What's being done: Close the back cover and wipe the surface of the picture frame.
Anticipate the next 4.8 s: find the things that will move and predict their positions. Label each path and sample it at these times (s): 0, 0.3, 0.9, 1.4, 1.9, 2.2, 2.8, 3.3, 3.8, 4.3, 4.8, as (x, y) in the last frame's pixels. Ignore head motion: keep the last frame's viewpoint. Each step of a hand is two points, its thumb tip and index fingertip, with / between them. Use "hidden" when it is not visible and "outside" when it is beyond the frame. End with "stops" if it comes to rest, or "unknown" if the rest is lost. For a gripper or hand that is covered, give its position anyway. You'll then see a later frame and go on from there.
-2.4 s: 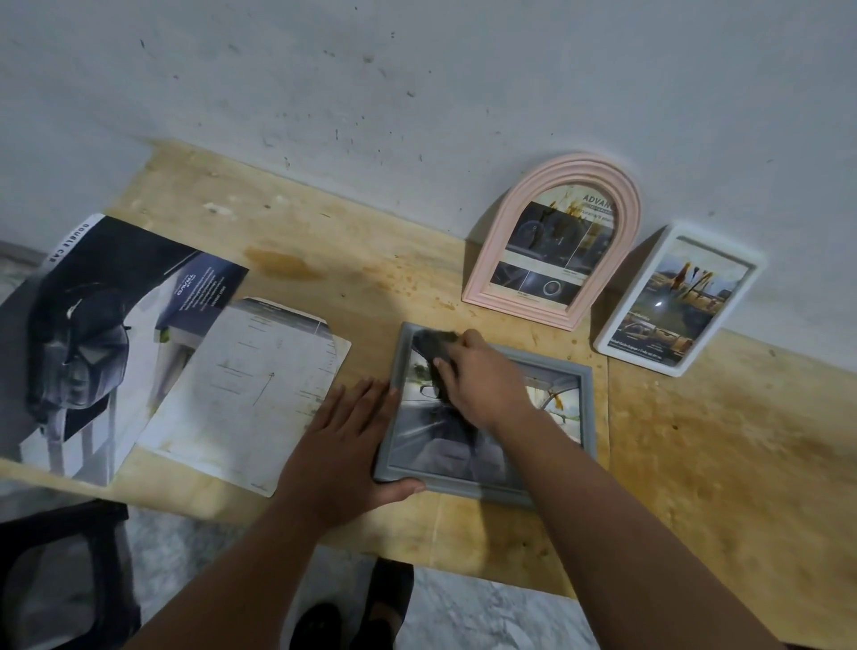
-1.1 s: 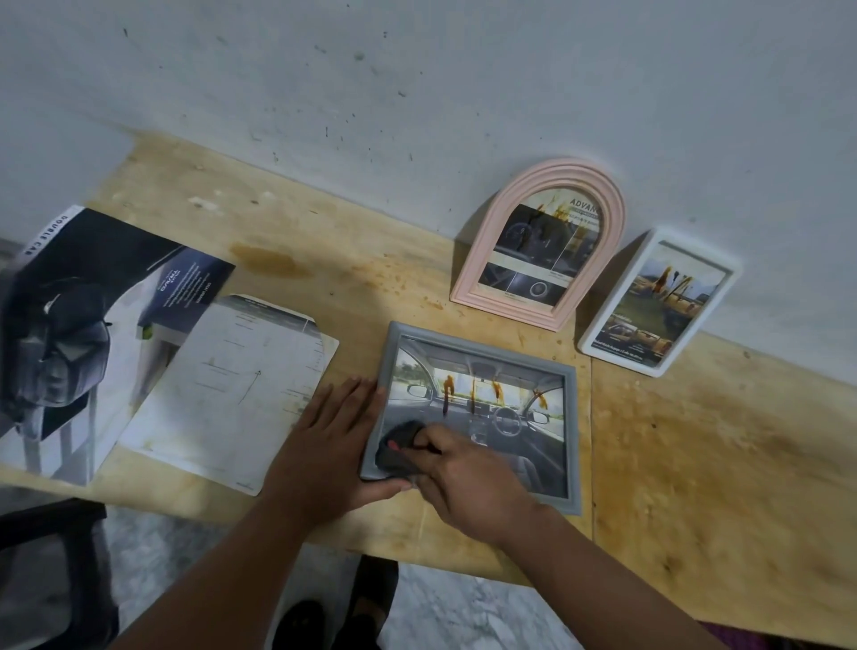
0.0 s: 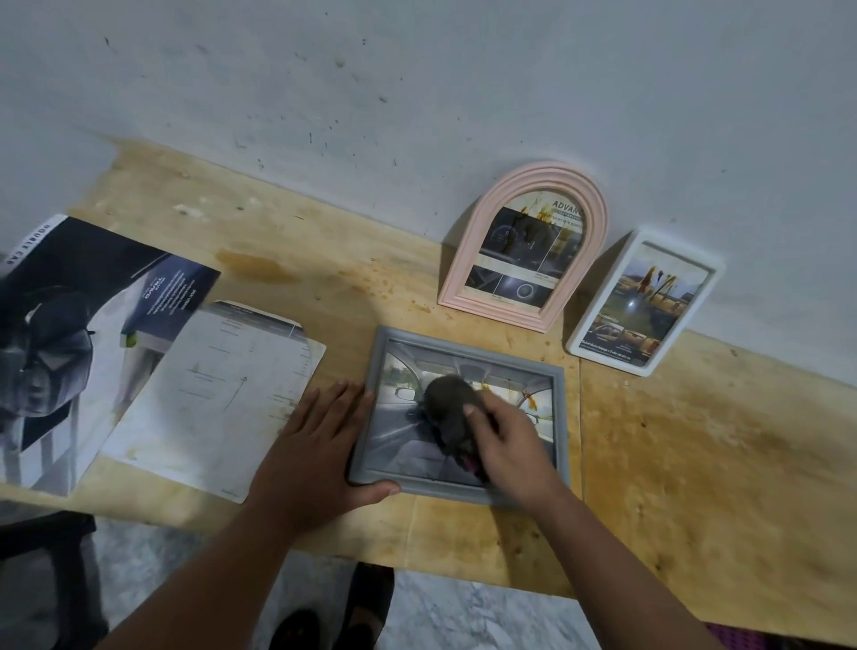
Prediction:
dark wiping cloth: (453, 413) (444, 377) (437, 429) (458, 365) (431, 435) (447, 378) (441, 407) (426, 447) (404, 443) (393, 442) (479, 373)
right hand: (471, 405)/(454, 399) (429, 393)/(459, 347) (445, 462)/(448, 404) (466, 389)/(469, 345) (446, 469)/(441, 410) (455, 393)/(456, 353) (461, 414)/(445, 381) (443, 457)/(416, 427) (414, 464)/(406, 418) (407, 464)/(387, 421) (482, 383)/(481, 354)

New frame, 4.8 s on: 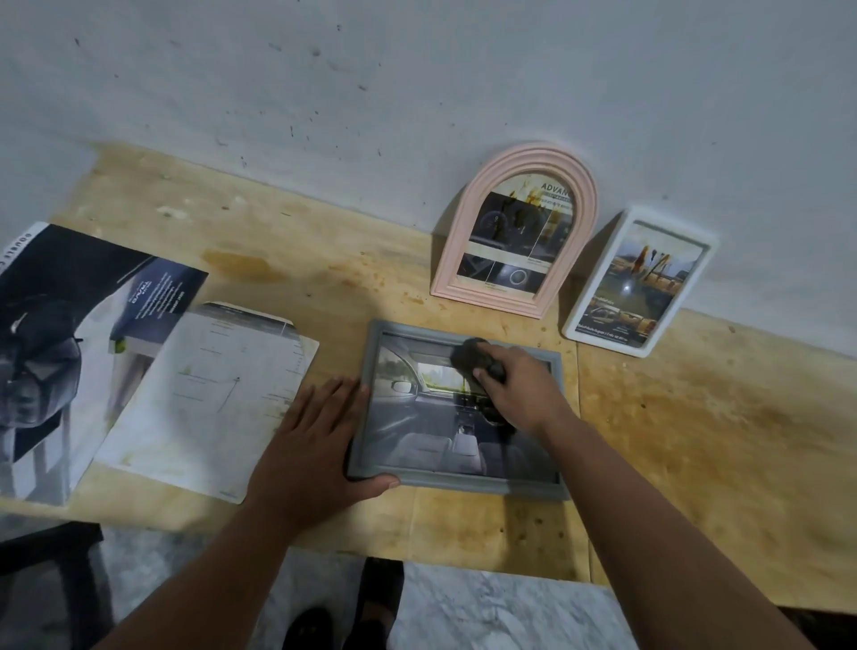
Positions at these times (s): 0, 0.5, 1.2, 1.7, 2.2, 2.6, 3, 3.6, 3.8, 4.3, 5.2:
dark wiping cloth: (475, 362) (456, 390) (457, 424) (466, 379) (496, 387) (470, 412) (480, 377) (476, 455) (498, 362) (491, 385) (505, 391)
left hand: (393, 480)/(360, 388) (393, 477)/(373, 396) (393, 478)/(365, 386) (392, 476)/(362, 385) (405, 477)/(362, 386) (416, 481)/(363, 386) stops
right hand: (479, 372)/(477, 343) (457, 404)/(454, 371) (465, 440)/(457, 404) (466, 390)/(471, 363) (489, 379)/(487, 366) (481, 430)/(474, 398) (492, 387)/(484, 357) (488, 449)/(463, 429) (514, 367)/(503, 343) (503, 395)/(492, 371) (516, 405)/(507, 379)

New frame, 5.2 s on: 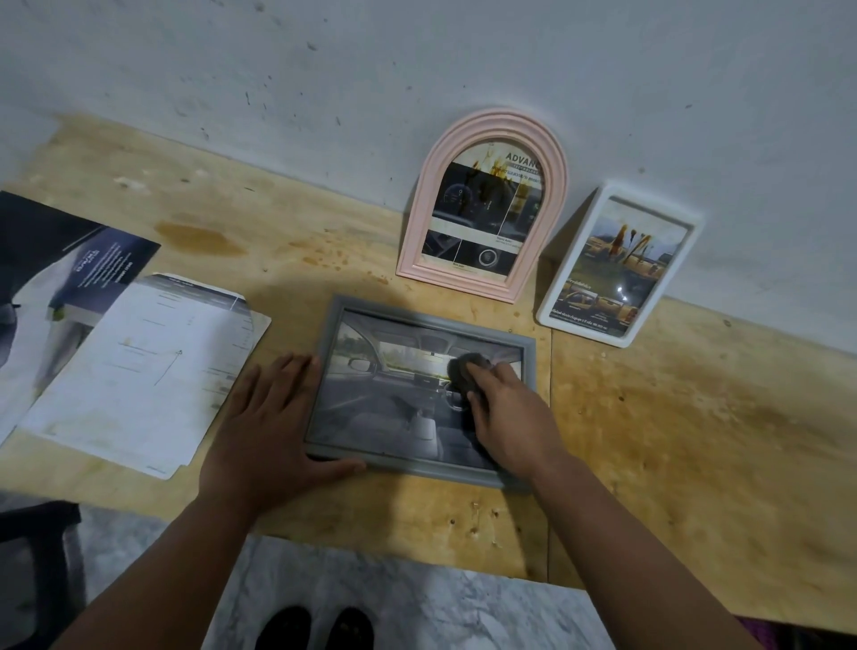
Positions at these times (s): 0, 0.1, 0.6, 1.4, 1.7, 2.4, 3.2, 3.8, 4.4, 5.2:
dark wiping cloth: (465, 374) (461, 388) (462, 360) (456, 348) (452, 414) (452, 452) (480, 392) (491, 365) (489, 380) (487, 403)
right hand: (474, 389)/(468, 362) (469, 407)/(459, 378) (466, 370)/(468, 349) (463, 348)/(462, 335) (461, 423)/(455, 402) (462, 449)/(449, 433) (484, 415)/(486, 378) (497, 381)/(494, 357) (503, 386)/(496, 364) (510, 410)/(486, 394)

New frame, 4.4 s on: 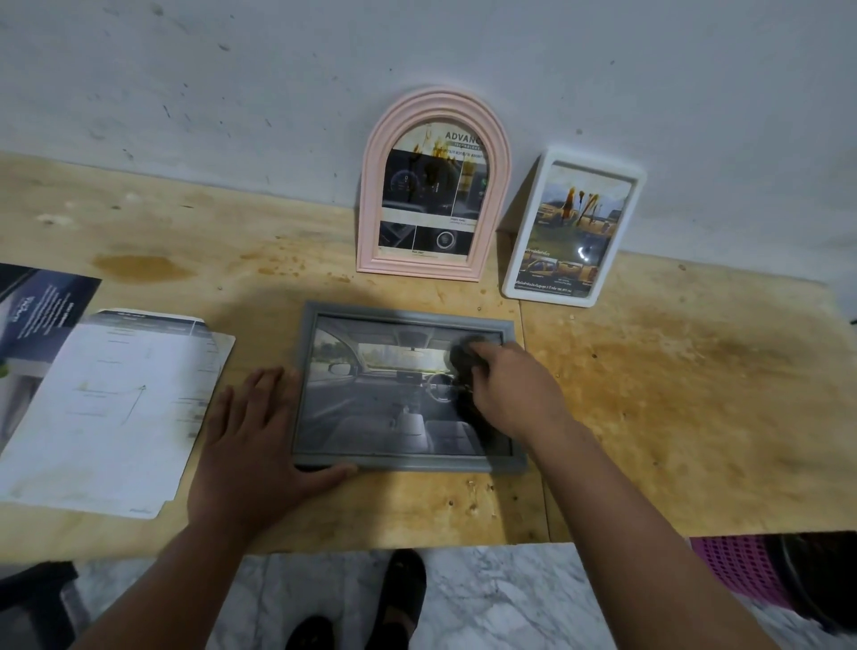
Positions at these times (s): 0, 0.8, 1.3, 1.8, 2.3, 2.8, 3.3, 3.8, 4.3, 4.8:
dark wiping cloth: (465, 360) (467, 382) (456, 373) (463, 342) (467, 420) (474, 360) (480, 386) (480, 363) (488, 371) (480, 406)
right hand: (479, 364)/(469, 343) (490, 386)/(465, 375) (468, 383)/(458, 360) (475, 350)/(464, 329) (481, 424)/(465, 407) (487, 363)/(479, 345) (499, 391)/(488, 377) (494, 366)/(487, 359) (504, 369)/(492, 356) (494, 407)/(485, 391)

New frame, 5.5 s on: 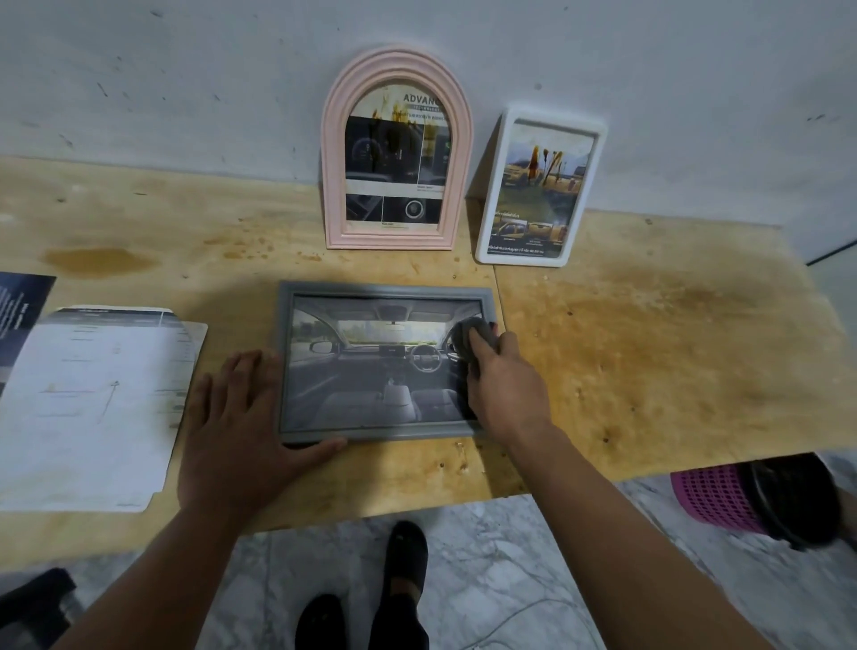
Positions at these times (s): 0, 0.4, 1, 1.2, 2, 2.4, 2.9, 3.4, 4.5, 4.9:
dark wiping cloth: (471, 342) (485, 307) (474, 356) (470, 380) (416, 373) (383, 331) (490, 365) (551, 385) (559, 383) (559, 383)
grey rectangular picture frame: (391, 360) (391, 360) (391, 360) (391, 360) (391, 360) (391, 360) (391, 360) (391, 360) (329, 335) (171, 203)
left hand: (343, 436)/(271, 356) (342, 438)/(270, 355) (342, 438)/(271, 357) (344, 439)/(272, 357) (342, 437)/(270, 356) (341, 439)/(271, 356) (341, 438)/(272, 357) (342, 438)/(267, 355) (224, 359)/(212, 357) (40, 203)/outside
right hand: (481, 370)/(476, 327) (483, 327)/(485, 301) (487, 394)/(476, 343) (484, 407)/(475, 384) (419, 380)/(412, 368) (382, 350)/(379, 330) (495, 360)/(486, 333) (553, 380)/(578, 348) (452, 316)/(454, 298) (308, 212)/(322, 198)

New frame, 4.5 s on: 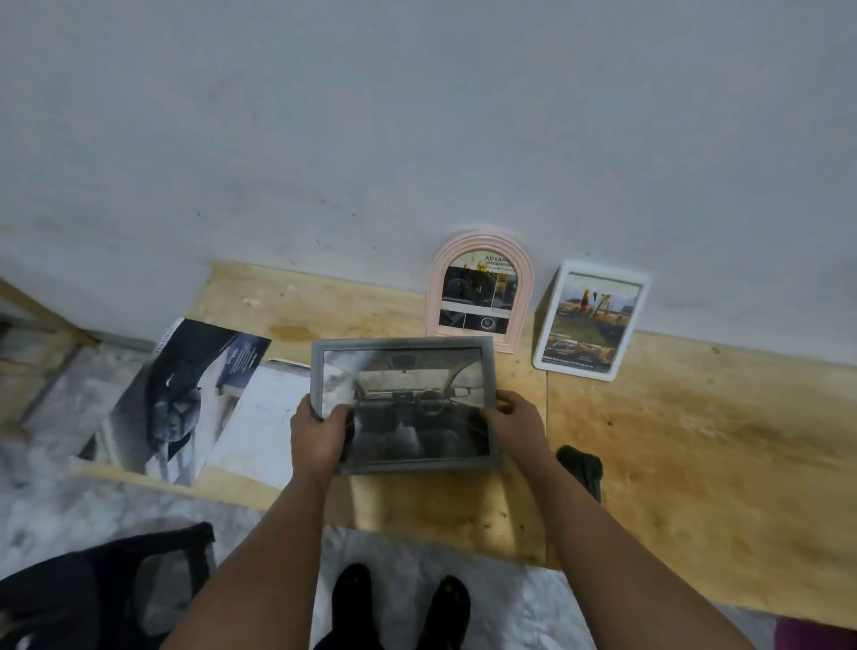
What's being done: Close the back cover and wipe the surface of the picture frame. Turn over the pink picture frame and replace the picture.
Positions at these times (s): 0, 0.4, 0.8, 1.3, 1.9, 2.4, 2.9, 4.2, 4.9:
grey rectangular picture frame: (406, 405) (335, 312) (327, 274) stops
pink arched picture frame: (478, 292) (478, 292) (478, 292) (478, 292) (472, 287) (474, 300) (460, 360) (440, 443) (439, 440)
left hand: (346, 411)/(340, 407) (282, 314)/(264, 301) (280, 276)/(258, 259) (282, 281)/(252, 263) (424, 301)/(423, 287) (439, 306)/(437, 297) (420, 333)/(423, 336) (394, 482)/(381, 427) (394, 488)/(378, 429)
right hand: (485, 409)/(492, 395) (407, 329)/(418, 317) (380, 289)/(400, 280) (377, 294)/(406, 278) (505, 306)/(521, 304) (509, 303)/(521, 288) (518, 364)/(511, 364) (506, 463)/(503, 466) (490, 445)/(498, 457)

